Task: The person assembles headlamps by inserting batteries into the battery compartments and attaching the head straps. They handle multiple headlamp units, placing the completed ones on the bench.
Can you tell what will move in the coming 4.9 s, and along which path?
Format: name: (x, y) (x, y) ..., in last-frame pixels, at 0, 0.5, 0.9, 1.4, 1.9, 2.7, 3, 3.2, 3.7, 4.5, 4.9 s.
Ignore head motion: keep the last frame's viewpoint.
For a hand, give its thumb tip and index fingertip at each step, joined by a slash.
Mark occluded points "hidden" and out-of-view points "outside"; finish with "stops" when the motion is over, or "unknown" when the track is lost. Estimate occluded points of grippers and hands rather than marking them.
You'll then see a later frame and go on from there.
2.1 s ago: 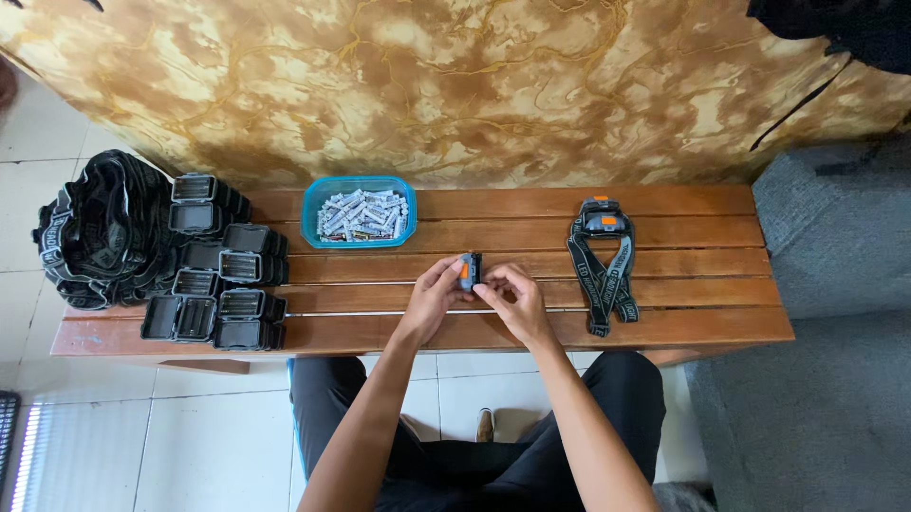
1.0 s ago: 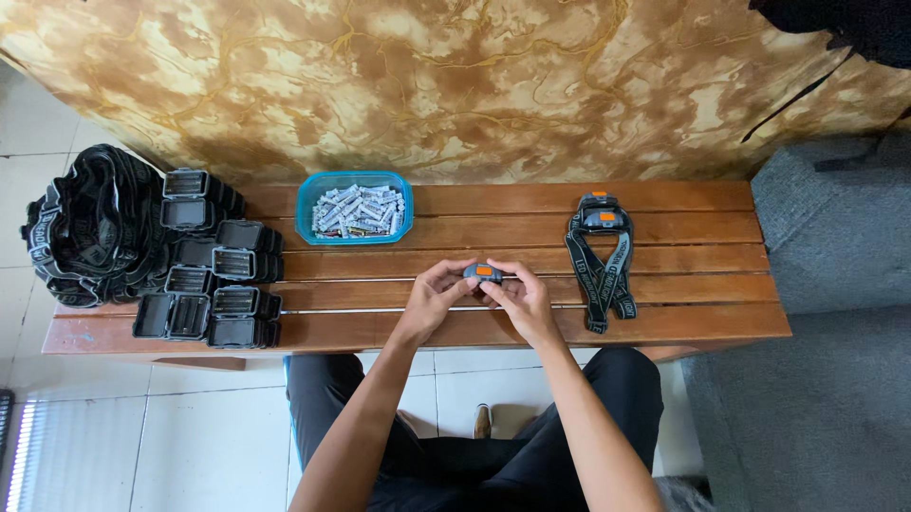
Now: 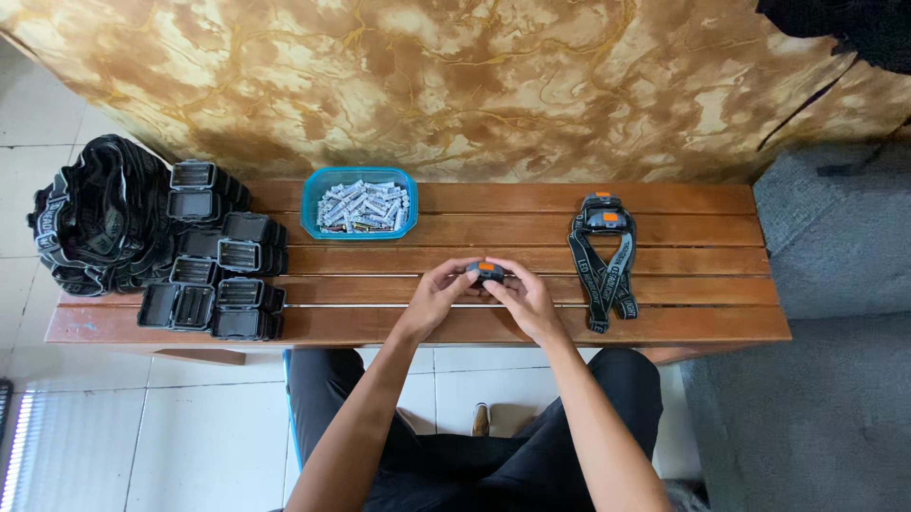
grey headlamp with orange button: (485, 270) (480, 279) (479, 271) (473, 280) (475, 281) (464, 283) (463, 283) (462, 281) (461, 282) (464, 275) (464, 264)
black and grey head strap: hidden hidden hidden hidden hidden hidden hidden (81, 204) (68, 143) (448, 188) (527, 267)
left hand: (482, 274)/(485, 256) (481, 278)/(481, 265) (462, 287)/(460, 269) (476, 274)/(481, 262) (479, 276)/(487, 267) (467, 278)/(474, 270) (465, 279)/(473, 271) (466, 277)/(474, 269) (463, 275)/(469, 267) (452, 265)/(470, 256) (467, 271)/(468, 251)
right hand: (487, 285)/(487, 258) (486, 280)/(484, 264) (399, 217)/(400, 210) (126, 243)/(119, 231) (118, 275)/(126, 255) (84, 285)/(78, 261) (67, 250)/(82, 253) (62, 227)/(76, 215) (62, 145)/(82, 168) (440, 159)/(439, 152) (526, 258)/(515, 254)

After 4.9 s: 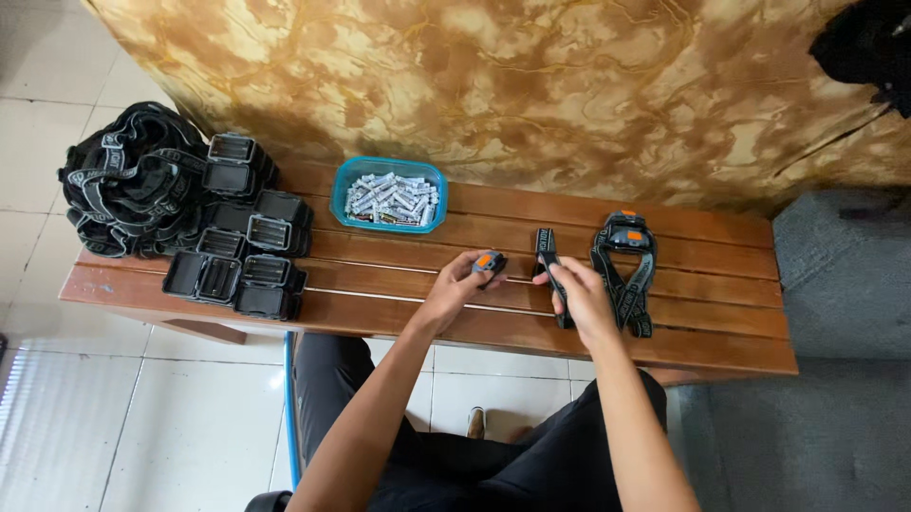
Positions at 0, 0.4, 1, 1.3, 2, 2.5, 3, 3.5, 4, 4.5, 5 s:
grey headlamp with orange button: (488, 265) (497, 271) (497, 278) (505, 280) (501, 273) (498, 275) (504, 275) (494, 273) stops
black and grey head strap: (552, 274) (545, 273) (535, 282) (539, 280) (534, 289) (523, 289) (528, 286) (527, 284) (528, 297) stops
left hand: (491, 272)/(492, 252) (486, 260)/(499, 259) (496, 267)/(507, 261) (506, 265)/(506, 260) (523, 288)/(509, 253) (505, 270)/(511, 261) (504, 263)/(510, 255) (507, 279)/(505, 258) (508, 278)/(507, 257) (509, 274)/(507, 258) (507, 267)/(504, 264)
right hand: (552, 265)/(541, 260) (543, 281)/(539, 267) (536, 298)/(521, 264) (538, 284)/(535, 278) (519, 284)/(525, 276) (538, 278)/(535, 273) (528, 272)/(527, 262) (523, 283)/(518, 277) (521, 279)/(519, 277) (523, 277)/(523, 283) (522, 268)/(519, 273)

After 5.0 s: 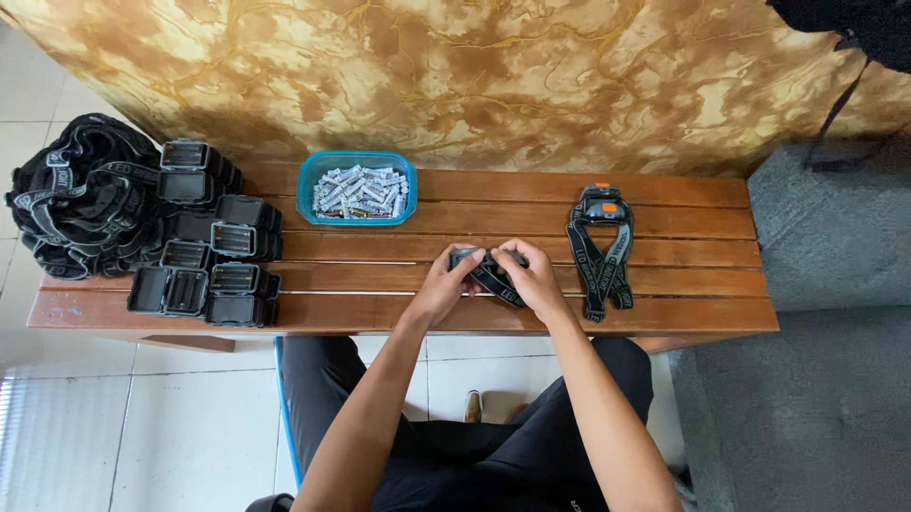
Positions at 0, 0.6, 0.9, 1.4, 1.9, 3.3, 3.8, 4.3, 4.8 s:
grey headlamp with orange button: (468, 260) (466, 260) (464, 258) (472, 260) (484, 262) (510, 274) (508, 282) (504, 286) (515, 284)
black and grey head strap: (497, 279) (493, 277) (489, 275) (490, 276) (496, 286) (484, 310) (484, 314) (480, 305) (481, 304)
left hand: (481, 252)/(479, 249) (472, 250)/(473, 256) (469, 247)/(470, 253) (470, 250)/(471, 246) (495, 285)/(476, 243) (476, 270)/(480, 280) (475, 275)/(475, 284) (469, 257)/(468, 268) (489, 285)/(486, 286)
right hand: (495, 252)/(493, 258) (487, 257)/(488, 258) (487, 258)/(488, 258) (490, 269)/(490, 269) (485, 264)/(484, 242) (501, 283)/(488, 251) (496, 294)/(487, 261) (492, 273)/(482, 268) (496, 277)/(487, 271)

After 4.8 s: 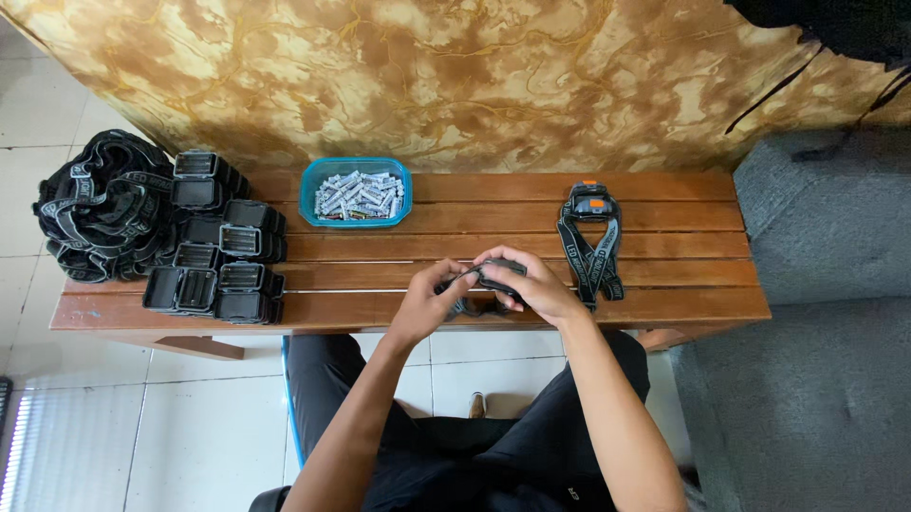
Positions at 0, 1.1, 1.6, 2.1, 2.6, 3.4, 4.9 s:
grey headlamp with orange button: (503, 274) (531, 244) (535, 246) (517, 247) (516, 247) (463, 244) (592, 236)
black and grey head strap: (471, 294) (456, 279) (461, 282) (459, 288) (466, 288) (493, 310) (582, 280)
left hand: (478, 276)/(476, 278) (395, 252)/(392, 251) (402, 270)/(398, 262) (433, 285)/(426, 275) (446, 287)/(431, 261) (465, 261)/(456, 235) (583, 242)/(576, 230)
right hand: (484, 268)/(476, 263) (509, 254)/(514, 235) (515, 262)/(526, 231) (501, 250)/(510, 231) (505, 261)/(514, 223) (496, 269)/(493, 255) (608, 252)/(616, 235)

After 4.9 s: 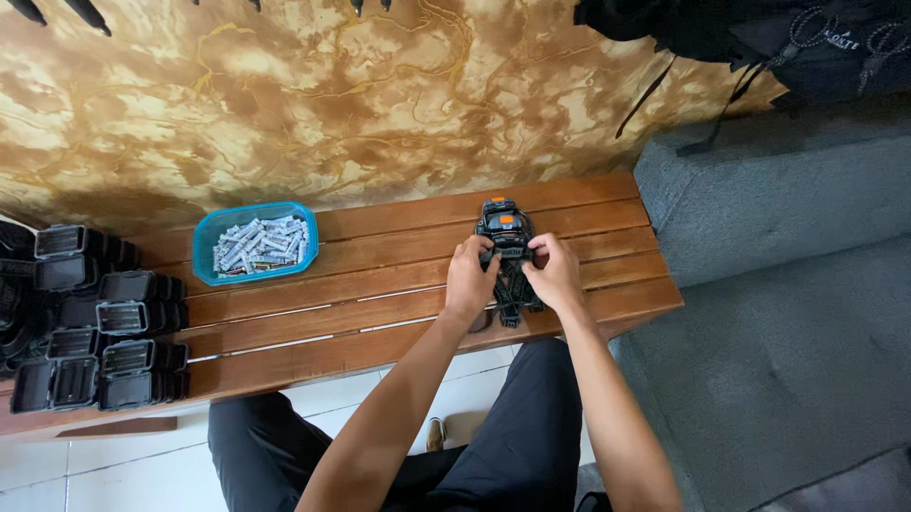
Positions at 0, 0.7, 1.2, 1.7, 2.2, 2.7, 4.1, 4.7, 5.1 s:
black and grey head strap: (510, 292) (521, 288) (518, 291) (490, 298) stops
black headlamp with open battery cover: (55, 384) (55, 384) (55, 384) (55, 384) (55, 384) (61, 382) (391, 301) (385, 292) (374, 286)
left hand: (498, 258)/(490, 247) (495, 262)/(487, 258) (499, 271)/(482, 255) (455, 321)/(452, 321) outside (67, 333)/(23, 340) (380, 310)/(375, 291) (366, 300)/(363, 280) (356, 286)/(361, 280)
right hand: (524, 263)/(529, 246) (538, 301)/(555, 271) (541, 286)/(552, 283) (472, 303)/(482, 280) (435, 307)/(435, 299) (433, 310)/(429, 302) (406, 291)/(406, 277) (396, 298)/(397, 268) (382, 298)/(383, 294)

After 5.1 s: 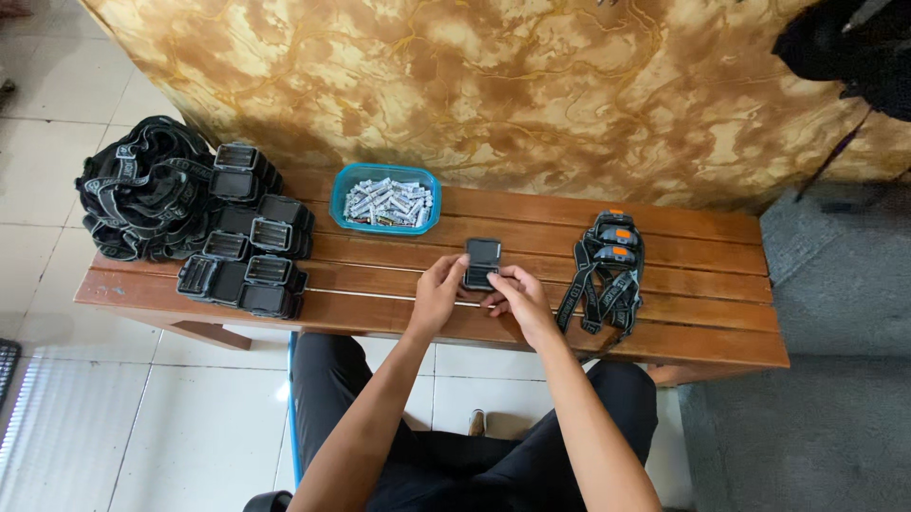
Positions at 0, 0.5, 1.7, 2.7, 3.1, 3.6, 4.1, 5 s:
black headlamp with open battery cover: (483, 265) (475, 270) (485, 264) (480, 264) (479, 268) (469, 261) (470, 261) (462, 268)
white AAA battery: hidden hidden (515, 270) (484, 279) (477, 280) (467, 274) (473, 274) hidden
right hand: (489, 277)/(487, 274) (432, 203)/(434, 205) (522, 266)/(531, 263) (493, 280)/(492, 278) (503, 268)/(498, 264) (476, 271)/(482, 258) (466, 210)/(469, 205) (414, 193)/(407, 185)

